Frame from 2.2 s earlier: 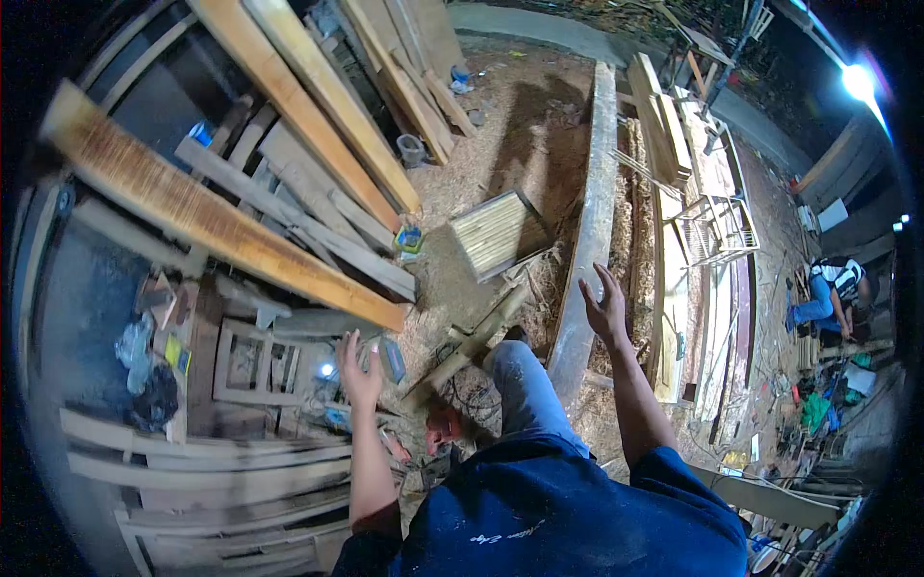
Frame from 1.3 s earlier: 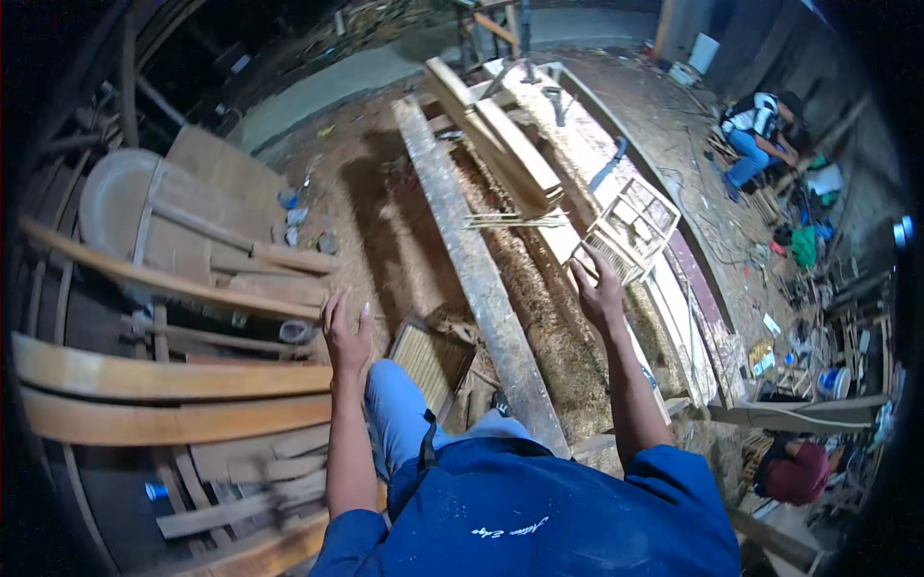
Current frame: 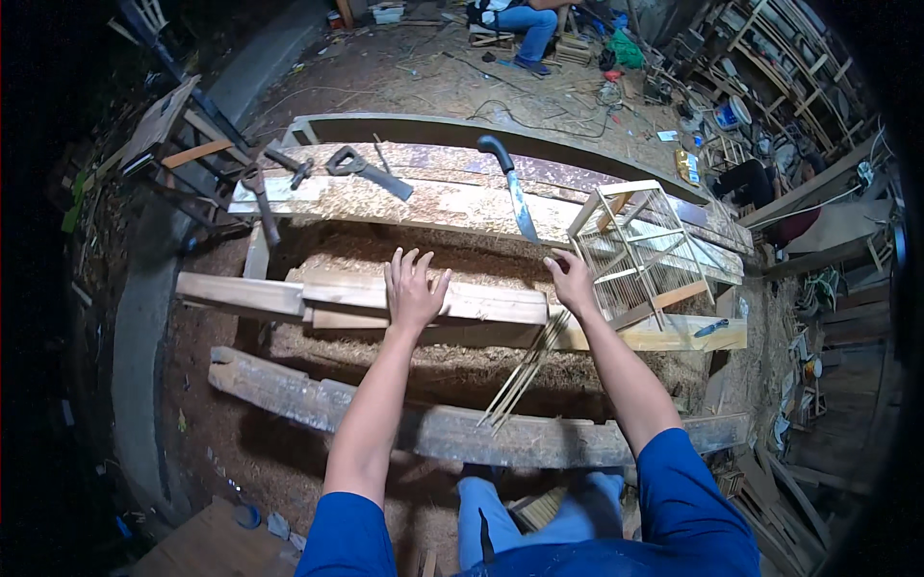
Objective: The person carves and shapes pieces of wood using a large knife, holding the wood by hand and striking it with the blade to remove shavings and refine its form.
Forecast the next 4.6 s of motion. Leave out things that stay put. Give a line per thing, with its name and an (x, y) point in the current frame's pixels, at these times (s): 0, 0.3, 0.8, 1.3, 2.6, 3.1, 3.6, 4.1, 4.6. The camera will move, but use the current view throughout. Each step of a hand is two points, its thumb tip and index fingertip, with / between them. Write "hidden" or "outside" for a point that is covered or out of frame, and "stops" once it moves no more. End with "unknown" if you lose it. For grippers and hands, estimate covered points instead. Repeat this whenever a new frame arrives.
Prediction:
machete with curved black handle: (513, 185) (513, 185) (516, 189) (538, 205) (666, 433) (705, 429) (721, 423) (745, 428) (796, 432)
left hand: (448, 277)/(430, 257) (465, 279)/(444, 254) (461, 281)/(441, 255) (453, 285)/(433, 255) (606, 436)/(610, 413) (676, 448)/(679, 432) (706, 434)/(703, 423) (737, 456)/(732, 452) (778, 452)/(771, 448)
right hand: (549, 261)/(554, 252) (543, 241)/(545, 235) (522, 235)/(532, 235) (587, 256)/(584, 260) (761, 464)/(762, 445) (770, 472)/(769, 462) (741, 488)/(740, 481) (750, 498)/(750, 492) (789, 473)/(786, 466)

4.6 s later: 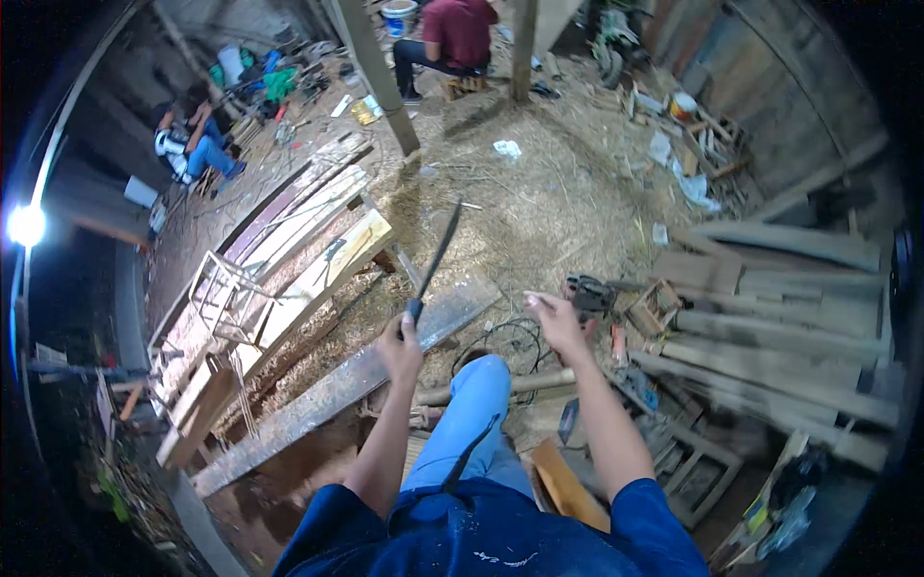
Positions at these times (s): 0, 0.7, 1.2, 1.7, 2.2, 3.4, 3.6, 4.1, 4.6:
machete with curved black handle: (433, 267) (458, 175) (448, 161) (469, 184) (468, 235) (427, 165) (379, 141) (340, 173) (353, 323)
wide half-round bamboo section: hidden hidden (455, 287) (455, 287) (455, 306) (443, 213) (405, 194) (381, 203) (390, 338)
left hand: (408, 317)/(407, 317) (399, 257)/(402, 258) (402, 261)/(404, 266) (482, 229)/(483, 236) (480, 294)/(484, 302) (468, 228)/(466, 233) (429, 215)/(425, 219) (399, 208)/(380, 222) (392, 354)/(395, 369)
right hand: (532, 300)/(527, 294) (460, 191)/(455, 196) (458, 157)/(466, 168) (480, 173)/(497, 172) (474, 225)/(487, 223) (445, 177)/(444, 176) (407, 156)/(399, 154) (378, 179)/(383, 181) (371, 318)/(371, 316)

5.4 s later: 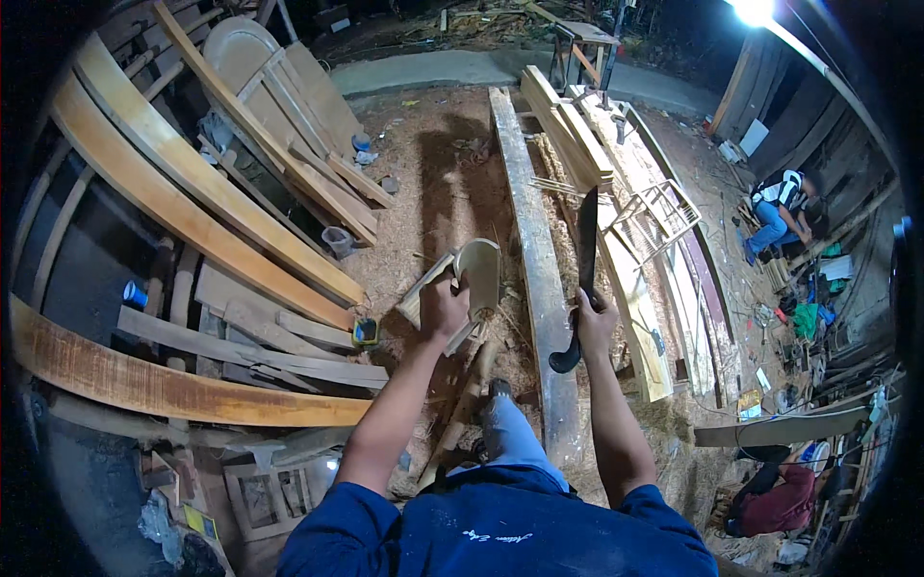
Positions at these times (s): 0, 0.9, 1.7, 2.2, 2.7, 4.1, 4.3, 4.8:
machete with curved black handle: (586, 277) (595, 205) (566, 168) (540, 131) (525, 113) (526, 98) stops
wide half-round bamboo section: (478, 278) (531, 187) (520, 150) (530, 126) (521, 122) stops
left hand: (466, 284)/(458, 277) (523, 177)/(519, 172) (518, 135)/(515, 134) (521, 118)/(525, 113) (517, 113)/(519, 111) (517, 105)/(518, 105) (514, 109)/(514, 108) (512, 111)/(513, 110)
right hand: (580, 290)/(577, 292) (593, 218)/(588, 222) (567, 177)/(562, 183) (530, 134)/(527, 138) (512, 117)/(520, 118) (509, 109)/(524, 106) stops

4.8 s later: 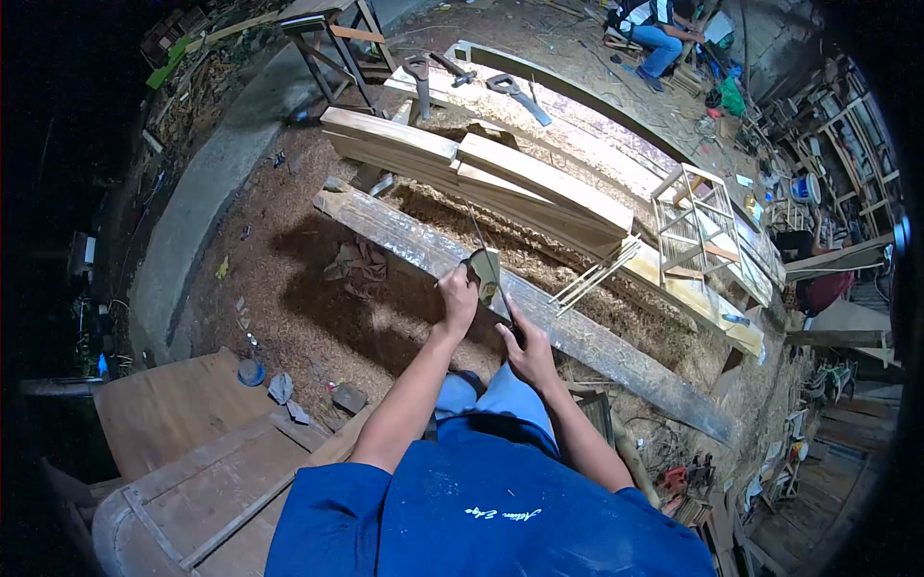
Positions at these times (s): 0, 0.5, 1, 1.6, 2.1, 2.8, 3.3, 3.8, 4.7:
machete with curved black handle: (497, 280) (501, 279) (492, 271) (496, 269) (509, 272) (489, 279) (489, 291) (480, 298) (497, 309)
wide half-round bamboo section: (484, 274) (486, 273) (487, 272) (486, 269) (489, 273) (482, 278) (477, 278) (463, 293) (476, 307)
left hand: (466, 278)/(466, 275) (474, 277)/(469, 266) (473, 276)/(469, 267) (471, 272)/(465, 265) (475, 271)/(470, 263) (460, 229)/(455, 219) (505, 199)/(504, 168) (480, 215)/(486, 186) (514, 226)/(521, 203)
right hand: (500, 329)/(507, 297) (505, 326)/(513, 294) (505, 320)/(508, 297) (507, 316)/(509, 299) (505, 300)/(508, 292) (492, 305)/(505, 314) (491, 311)/(508, 319) (494, 325)/(510, 330) (502, 327)/(517, 330)

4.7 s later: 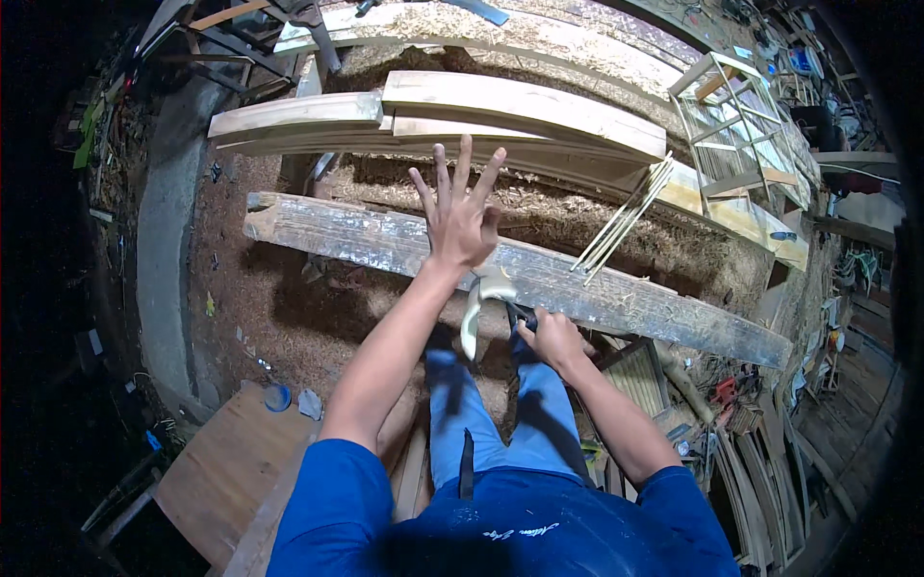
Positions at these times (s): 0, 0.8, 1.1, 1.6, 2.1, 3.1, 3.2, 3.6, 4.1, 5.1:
machete with curved black handle: (505, 300) (478, 264) (475, 265) (457, 265) (460, 272) (466, 275) (466, 272) (470, 273) (493, 288) (583, 241)
wide half-round bamboo section: (478, 306) (474, 293) (470, 303) (422, 316) (418, 297) (435, 287) (437, 296) (456, 293) (431, 264) (469, 314)
left hand: (499, 205)/(499, 160) (461, 360)/(405, 318) (473, 335)/(433, 306) (396, 347)/(374, 320) (402, 325)/(380, 296) (434, 294)/(437, 270) (437, 308)/(442, 287) (445, 304)/(448, 288) (394, 260)/(394, 255) (363, 249)/(382, 265)
right hand: (519, 325)/(539, 320) (493, 325)/(510, 319) (487, 321)/(504, 314) (474, 315)/(496, 312) (474, 311)/(497, 310) (476, 310)/(498, 309) (475, 306)/(496, 305) (485, 301)/(504, 306) (510, 326)/(527, 324) (566, 273)/(571, 272)

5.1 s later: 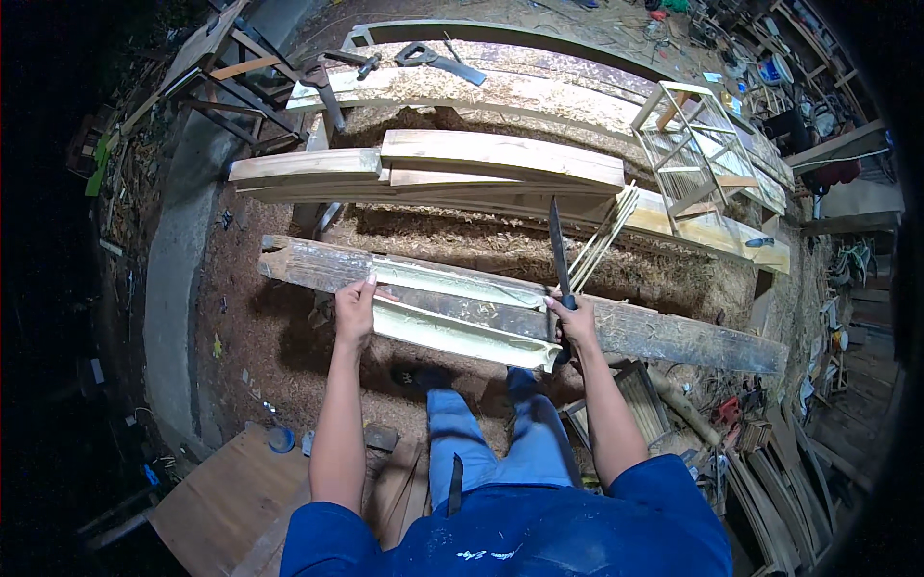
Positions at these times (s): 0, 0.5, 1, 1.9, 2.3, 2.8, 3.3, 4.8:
machete with curved black handle: (562, 270) (608, 321) (661, 390) (660, 383) (671, 376) (588, 309) (518, 294) (495, 305)
wide half-round bamboo section: (462, 335) (498, 339) (511, 331) (546, 314) (534, 314) (504, 312) (507, 309) (489, 314)
narrow split bamboo strip: (459, 284) (508, 304) (632, 328) (627, 315) stops
left hand: (372, 275)/(387, 291) (413, 274)/(426, 281) (434, 274)/(440, 279) (497, 253)/(499, 264) (502, 269)/(496, 269) (481, 292)/(482, 270) (476, 298)/(476, 290) (468, 300)/(465, 295)
right hand: (548, 299)/(553, 299) (591, 342)/(590, 343) (636, 387)/(635, 389) (640, 382)/(639, 384) (642, 390)/(644, 389) (579, 365)/(582, 355) (539, 361)/(544, 324) (525, 366)/(522, 330)

